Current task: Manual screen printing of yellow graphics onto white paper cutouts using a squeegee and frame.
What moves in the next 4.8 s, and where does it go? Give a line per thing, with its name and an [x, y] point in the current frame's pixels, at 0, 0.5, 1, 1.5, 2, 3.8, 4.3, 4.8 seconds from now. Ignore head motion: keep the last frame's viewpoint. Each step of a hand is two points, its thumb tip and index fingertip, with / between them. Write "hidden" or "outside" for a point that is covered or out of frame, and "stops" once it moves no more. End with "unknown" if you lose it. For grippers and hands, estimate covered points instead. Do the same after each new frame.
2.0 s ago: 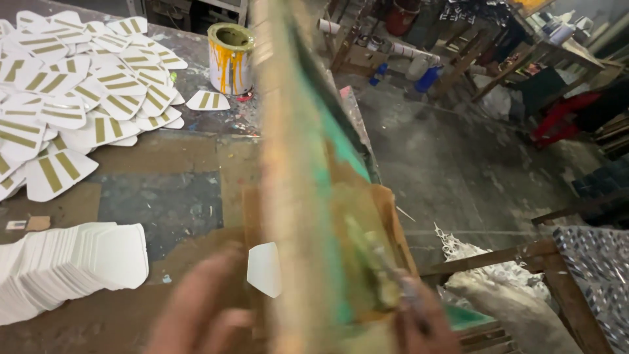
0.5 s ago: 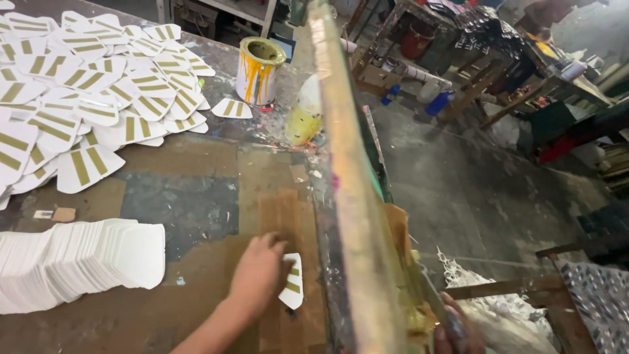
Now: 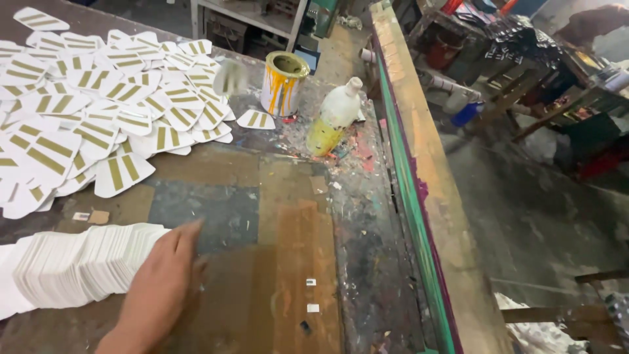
wooden screen printing frame with green mesh: [387, 229] [395, 232] [403, 235] [306, 258] [301, 249] hidden hidden [402, 236]
small squeegee: [468, 332] [476, 331] [486, 331] [326, 343] [291, 314] hidden hidden [488, 333]
white paper cutout: [149, 246] [229, 271] [301, 289] hidden hidden hidden hidden hidden
white paper cutout: hidden [174, 254] [174, 254] [174, 254] [174, 254] [183, 258] [227, 257] [297, 285]
left hand: [200, 255]/[196, 226] [225, 298]/[228, 280] outside/[314, 317] [178, 295]/[170, 272] [191, 302]/[167, 272] [184, 282]/[193, 262] [221, 280]/[232, 264] outside/[316, 311]

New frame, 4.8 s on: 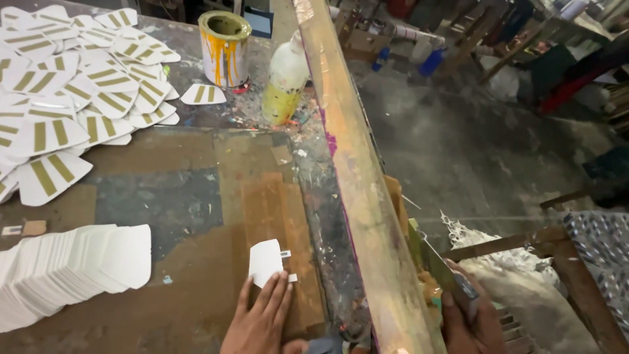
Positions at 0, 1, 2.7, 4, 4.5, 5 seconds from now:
wooden screen printing frame with green mesh: [362, 197] [267, 231] [372, 173] [342, 203] [305, 200] [258, 234]
small squeegee: [450, 275] [260, 276] [448, 274] [426, 269] [384, 270] [289, 309]
white paper cutout: [128, 256] [128, 256] [217, 258] [264, 262] hidden hidden
left hand: [309, 345]/[287, 284] [153, 303]/[120, 279] [269, 326]/[237, 282] [296, 327]/[279, 275] [213, 316]/[206, 254] [138, 305]/[112, 284]
right hand: [447, 332]/[453, 303] [279, 298]/[262, 283] [440, 289]/[448, 265] [427, 290]/[439, 269] [401, 294]/[410, 270] [303, 320]/[298, 300]

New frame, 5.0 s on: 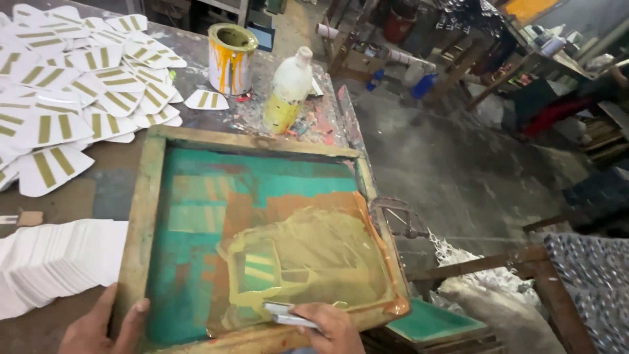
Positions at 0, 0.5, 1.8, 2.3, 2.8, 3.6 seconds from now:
wooden screen printing frame with green mesh: [260, 239] [260, 238] hidden hidden [383, 206] [263, 249]
small squeegee: [290, 315] [262, 318] hidden hidden [456, 289] [261, 293]
white paper cutout: [111, 252] [111, 252] [109, 252] [235, 266] [264, 273] hidden
left hand: [138, 306]/[113, 284] [148, 312]/[116, 289] [138, 292]/[108, 264] [244, 313]/[238, 287] [307, 350]/[284, 291] [146, 326]/[110, 297]
right hand: [303, 326]/[299, 306] [280, 327]/[269, 314] unknown

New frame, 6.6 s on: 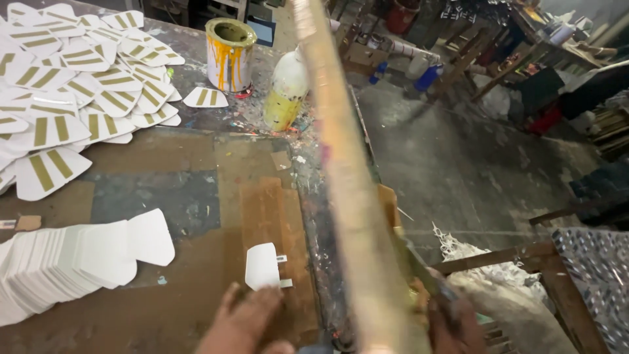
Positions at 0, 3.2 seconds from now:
wooden screen printing frame with green mesh: [359, 202] [325, 194]
small squeegee: [432, 280] [403, 267]
left hand: [286, 339]/[273, 287] [247, 320]/[235, 271]
right hand: [433, 353]/[437, 334] [400, 297]/[401, 273]

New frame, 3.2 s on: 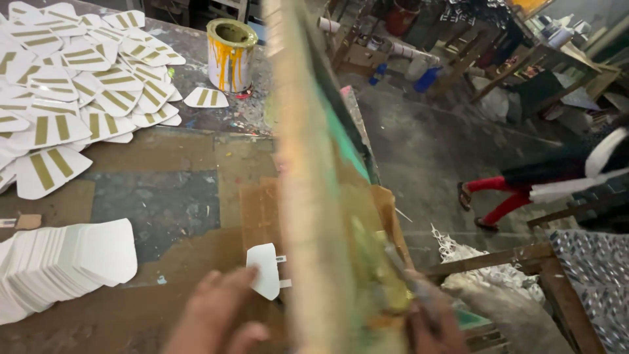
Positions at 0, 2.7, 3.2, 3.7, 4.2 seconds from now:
wooden screen printing frame with green mesh: [329, 202] hidden hidden hidden [376, 207]
small squeegee: [405, 275] hidden hidden hidden [449, 288]
white paper cutout: [108, 252] [107, 248] [133, 250] [145, 245] [254, 261]
left hand: [251, 324]/[240, 275] [197, 292]/[152, 259] [193, 295]/[156, 263] [168, 269]/[167, 254] [287, 312]/[269, 265]

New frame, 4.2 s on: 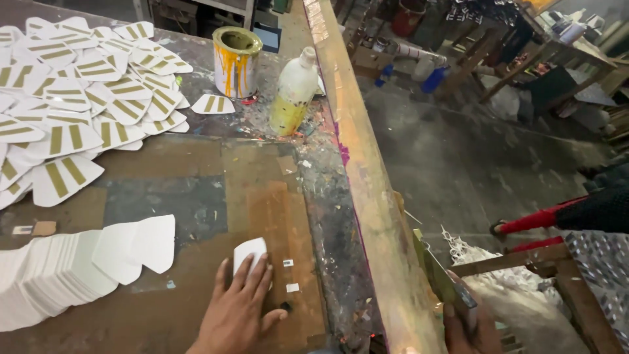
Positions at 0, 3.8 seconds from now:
wooden screen printing frame with green mesh: [374, 202] [343, 197]
small squeegee: [449, 283] [426, 274]
white paper cutout: [154, 242] [261, 267]
left hand: [285, 310]/[265, 263] [271, 326]/[255, 273]
right hand: [446, 304]/[456, 279] [431, 328]/[437, 306]

